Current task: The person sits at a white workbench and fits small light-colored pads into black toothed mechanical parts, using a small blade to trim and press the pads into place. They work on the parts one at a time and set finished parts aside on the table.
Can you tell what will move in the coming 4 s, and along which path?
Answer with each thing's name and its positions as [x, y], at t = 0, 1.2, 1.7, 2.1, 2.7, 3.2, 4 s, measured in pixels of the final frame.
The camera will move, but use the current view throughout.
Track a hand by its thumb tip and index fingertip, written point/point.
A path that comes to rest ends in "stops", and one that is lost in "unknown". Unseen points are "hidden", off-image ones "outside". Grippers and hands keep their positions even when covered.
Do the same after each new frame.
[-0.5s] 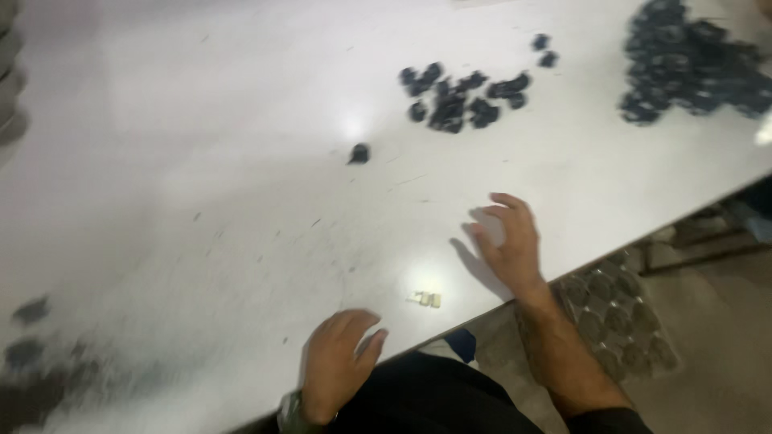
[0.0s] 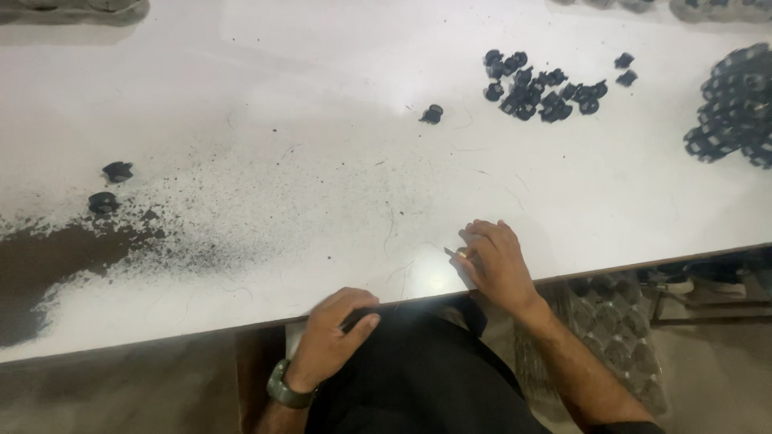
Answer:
small blade with pale taped handle: [461, 253] [557, 137] [322, 316] [402, 119] [285, 385] [436, 222] [485, 232]
black toothed plastic part: [117, 171] [117, 171] [117, 171] [117, 171] [117, 171] [117, 171] [400, 222]
black toothed plastic part: hidden [111, 154] [111, 154] [111, 154] [111, 154] [111, 154] [392, 203]
left hand: [373, 318]/[373, 305] [341, 260]/[357, 274] [168, 317]/[241, 290] [121, 328]/[178, 301] [21, 389]/[103, 344] [164, 171]/[78, 114] [423, 232]/[409, 186]
right hand: [457, 259]/[464, 237] [555, 123]/[559, 121] [320, 319]/[310, 304] [398, 119]/[402, 110] [285, 388]/[282, 384] [441, 231]/[432, 224] [483, 237]/[478, 233]

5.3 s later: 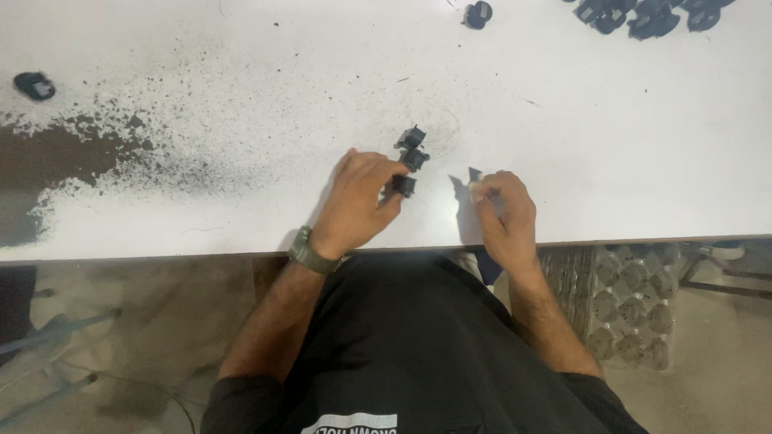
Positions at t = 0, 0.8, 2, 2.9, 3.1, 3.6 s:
small blade with pale taped handle: [476, 183] [435, 192] hidden hidden hidden [452, 190]
black toothed plastic part: [403, 186] [416, 211] [410, 218] stops
left hand: [398, 197]/[403, 170] [405, 225]/[402, 220] [403, 233]/[399, 233] [396, 232]/[398, 223] [396, 230]/[398, 223] [398, 229]/[388, 191]
right hand: [479, 194]/[480, 186] [412, 227]/[425, 203] [417, 241]/[421, 233] [419, 242]/[418, 240] [416, 237]/[415, 235] [435, 234]/[441, 205]

